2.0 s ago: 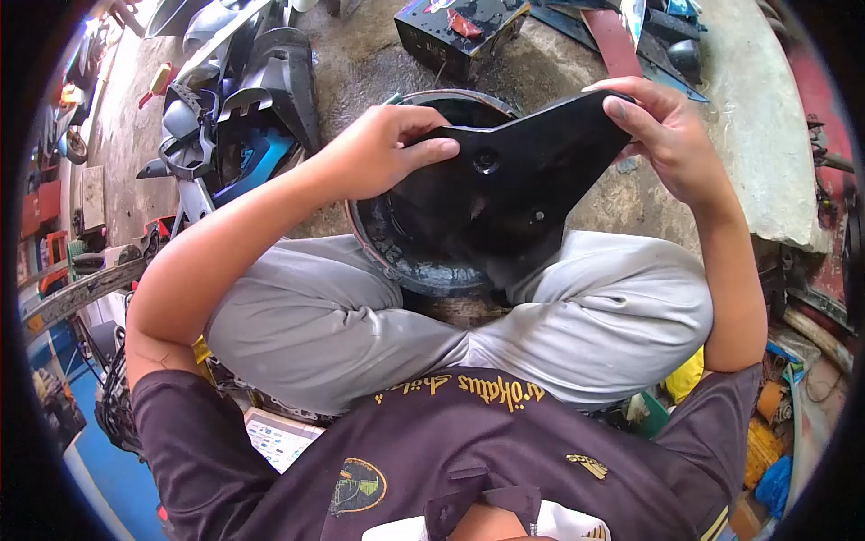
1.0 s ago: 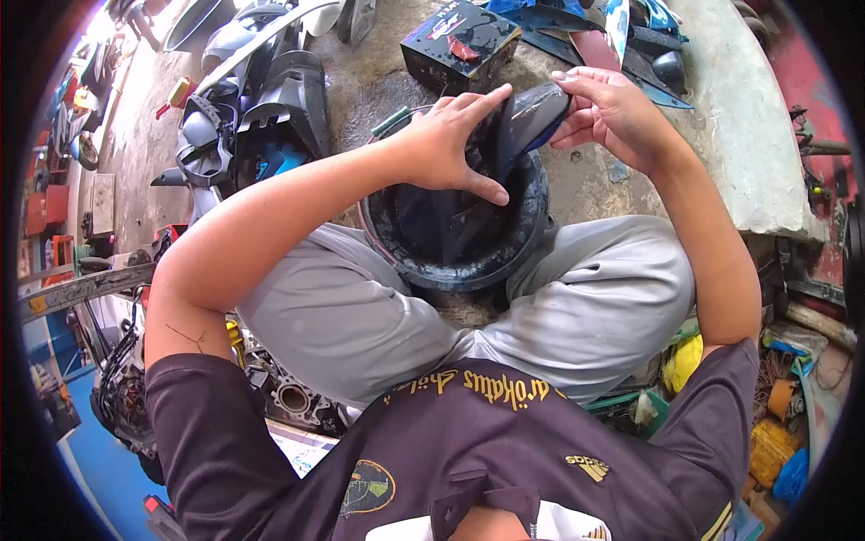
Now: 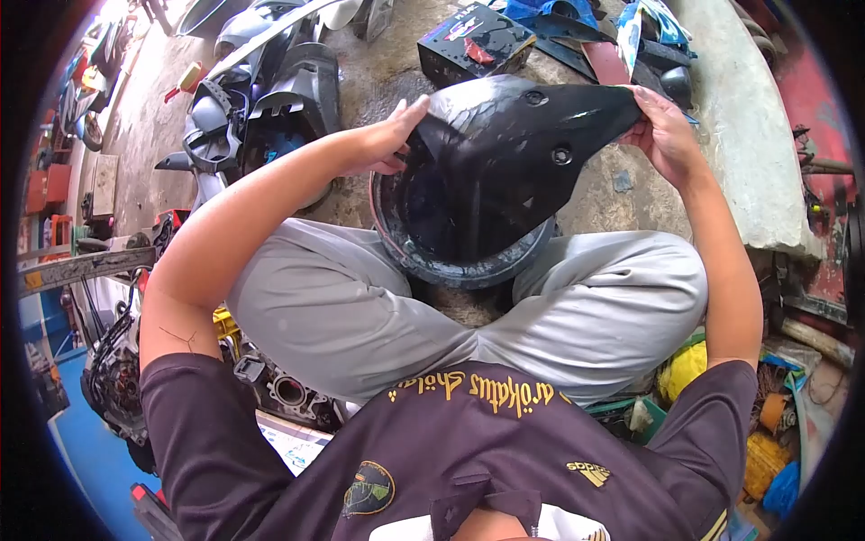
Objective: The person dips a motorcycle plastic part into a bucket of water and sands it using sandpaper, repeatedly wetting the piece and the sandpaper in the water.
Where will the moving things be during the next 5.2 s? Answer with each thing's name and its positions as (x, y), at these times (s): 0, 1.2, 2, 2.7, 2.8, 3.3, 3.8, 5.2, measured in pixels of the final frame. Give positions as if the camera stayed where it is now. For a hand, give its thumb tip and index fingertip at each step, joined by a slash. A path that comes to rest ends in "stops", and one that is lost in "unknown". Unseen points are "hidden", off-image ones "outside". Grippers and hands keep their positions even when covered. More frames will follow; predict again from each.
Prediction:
black plastic motorcycle panel: (503, 151) (491, 176) (502, 189) (485, 163) (491, 167) (514, 163) (517, 180) (471, 148)
left hand: (429, 96)/(411, 110) (408, 172)/(397, 137) (406, 228)/(396, 204) (409, 121)/(396, 142) (428, 135)/(404, 138) (469, 216)/(450, 148) (474, 227)/(481, 193) (469, 192)/(452, 158)
right hand: (636, 90)/(612, 89) (606, 151)/(596, 134) (606, 184)/(589, 156) (598, 187)/(588, 175) (603, 192)/(596, 179) (612, 160)/(606, 149) (589, 152)/(583, 135) (474, 102)/(486, 68)

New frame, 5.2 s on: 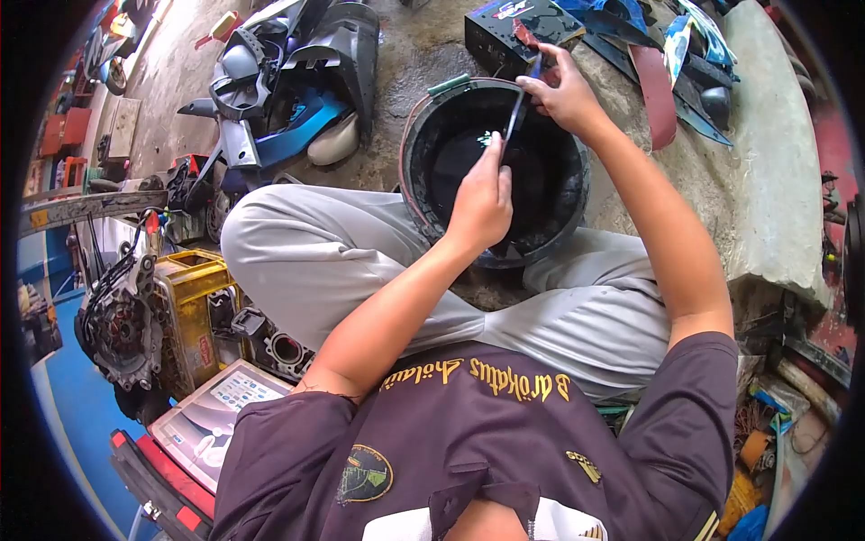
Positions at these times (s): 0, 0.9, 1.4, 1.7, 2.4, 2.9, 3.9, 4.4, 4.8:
black plastic motorcycle panel: (514, 124) (515, 148) (527, 151) (525, 163) (525, 163) (518, 148) (543, 150) (526, 143) (532, 145)
small red and grey sandpaper piece: (524, 34) (524, 34) (524, 34) (524, 34) (522, 28) (520, 33) (596, 154) (574, 149) (566, 130)
left hand: (506, 167)/(494, 131) (494, 119)/(494, 111) (516, 125)/(509, 124) (514, 131)/(508, 130) (494, 122)/(489, 123) (499, 113)/(495, 112) (541, 120)/(546, 109) (538, 107)/(522, 106) (544, 107)/(518, 99)
right hand: (522, 80)/(538, 49) (535, 104)/(549, 94) (567, 97)/(571, 81) (573, 61)/(575, 50) (524, 47)/(531, 39) (527, 45)/(530, 41) (597, 149)/(601, 132) (569, 143)/(568, 138) (558, 128)/(561, 125)

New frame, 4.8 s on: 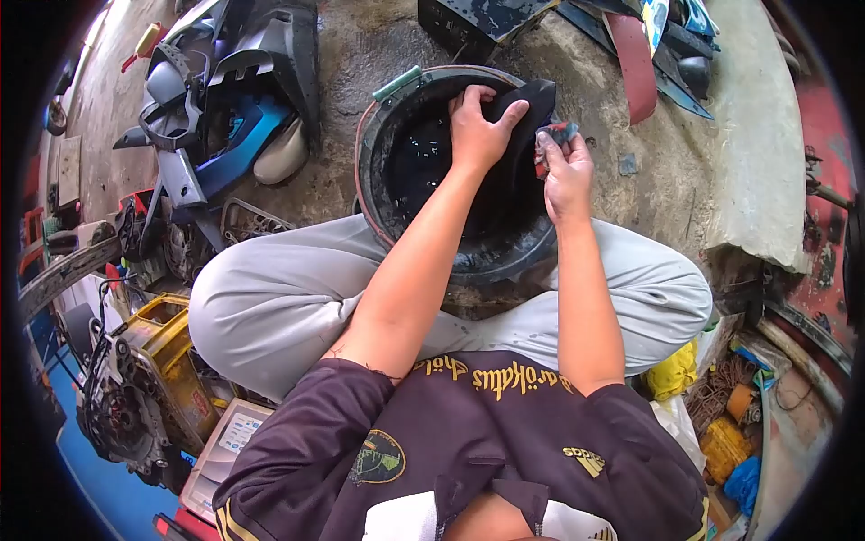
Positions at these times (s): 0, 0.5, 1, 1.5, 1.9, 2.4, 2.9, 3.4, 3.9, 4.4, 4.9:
black plastic motorcycle panel: (511, 151) (513, 148) (506, 148) (471, 155) (473, 141) (477, 150) (472, 143) (473, 142) (464, 144) (462, 146) (469, 145)
small red and grey sandpaper piece: (554, 141) (548, 148) (542, 143) (507, 149) (513, 133) (510, 118) (508, 131) (511, 113) (501, 132) (500, 131) (508, 115)
left hand: (525, 106)/(492, 95) (525, 106)/(494, 96) (519, 114)/(501, 96) (505, 66)/(489, 65) (524, 62)/(509, 33) (519, 59)/(505, 67) (513, 52)/(497, 62) (515, 51)/(499, 62) (517, 50)/(502, 63) stops
right hand: (543, 134)/(546, 130) (534, 135)/(535, 134) (533, 127)/(527, 132) (496, 138)/(494, 135) (501, 123)/(496, 122) (502, 106)/(497, 107) (500, 122)/(496, 122) (498, 102)/(495, 105) (493, 117)/(489, 120) (491, 116)/(487, 121) (497, 107)/(491, 111)

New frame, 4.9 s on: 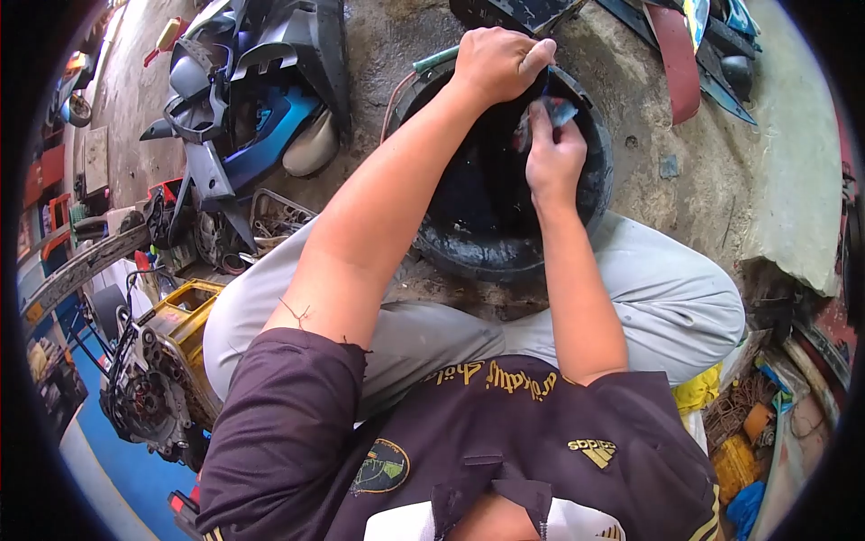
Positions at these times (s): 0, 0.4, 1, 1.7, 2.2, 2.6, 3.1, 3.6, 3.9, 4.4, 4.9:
small red and grey sandpaper piece: (545, 118) (539, 133) (541, 129) (562, 101) (553, 111) (556, 106) (558, 89) (553, 108) (552, 108) (560, 102) (560, 84)
right hand: (533, 107)/(526, 111) (528, 115)/(526, 115) (529, 112)/(522, 122) (547, 88)/(542, 93) (537, 96)/(530, 107) (540, 92)/(539, 100) (543, 80)/(537, 81) (539, 95)/(534, 98) (540, 95)/(536, 102) (542, 91)/(534, 96) (541, 76)/(538, 81)

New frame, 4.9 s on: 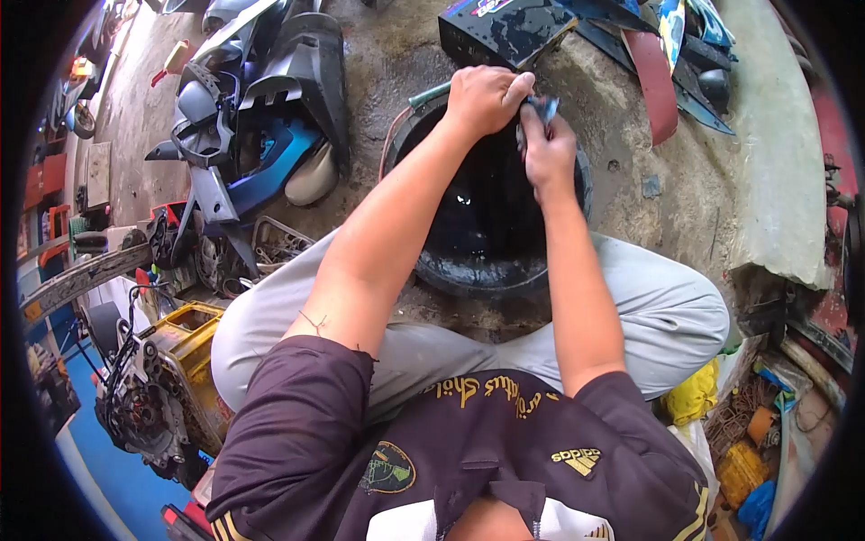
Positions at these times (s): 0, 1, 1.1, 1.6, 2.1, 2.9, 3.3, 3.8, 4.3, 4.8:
small red and grey sandpaper piece: (539, 115) (543, 146) (541, 143) (547, 146) (545, 157) (533, 127) (541, 140) (546, 166) (542, 161) (543, 143)
right hand: (522, 109)/(519, 114) (540, 137)/(537, 135) (537, 134)/(537, 131) (545, 138)/(538, 131) (538, 155)/(539, 134) (528, 132)/(524, 124) (552, 139)/(546, 125) (564, 160)/(547, 155) (544, 154)/(543, 145) (531, 139)/(531, 134)

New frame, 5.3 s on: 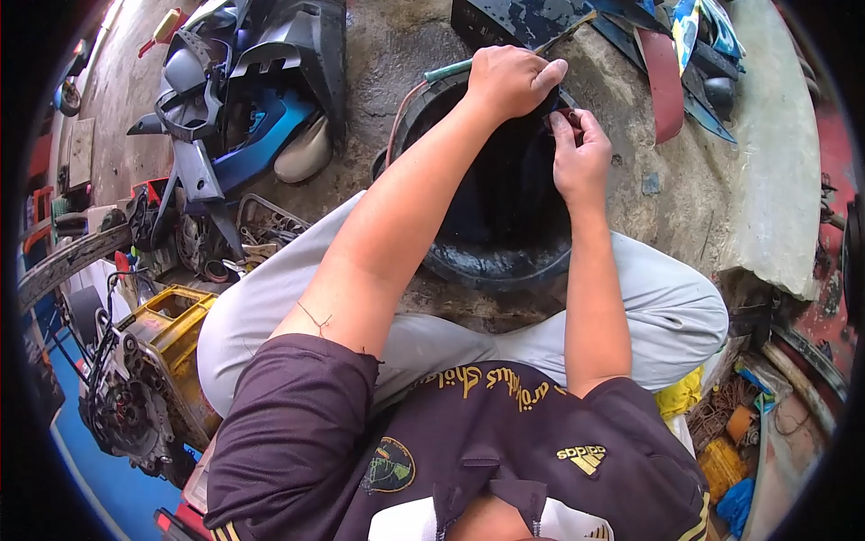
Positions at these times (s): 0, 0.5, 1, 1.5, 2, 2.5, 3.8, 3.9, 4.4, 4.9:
small red and grey sandpaper piece: (568, 124) (568, 127) (560, 139) (555, 144) (555, 140) (558, 132) (562, 121) (560, 125) (557, 134) (544, 149)
right hand: (553, 118)/(552, 118) (553, 112)/(554, 117) (547, 124)/(550, 134) (542, 132)/(543, 142) (545, 125)/(545, 135) (544, 118)/(544, 126) (548, 109)/(548, 121) (545, 121)/(545, 132) (546, 120)/(545, 129) (534, 135)/(533, 146)

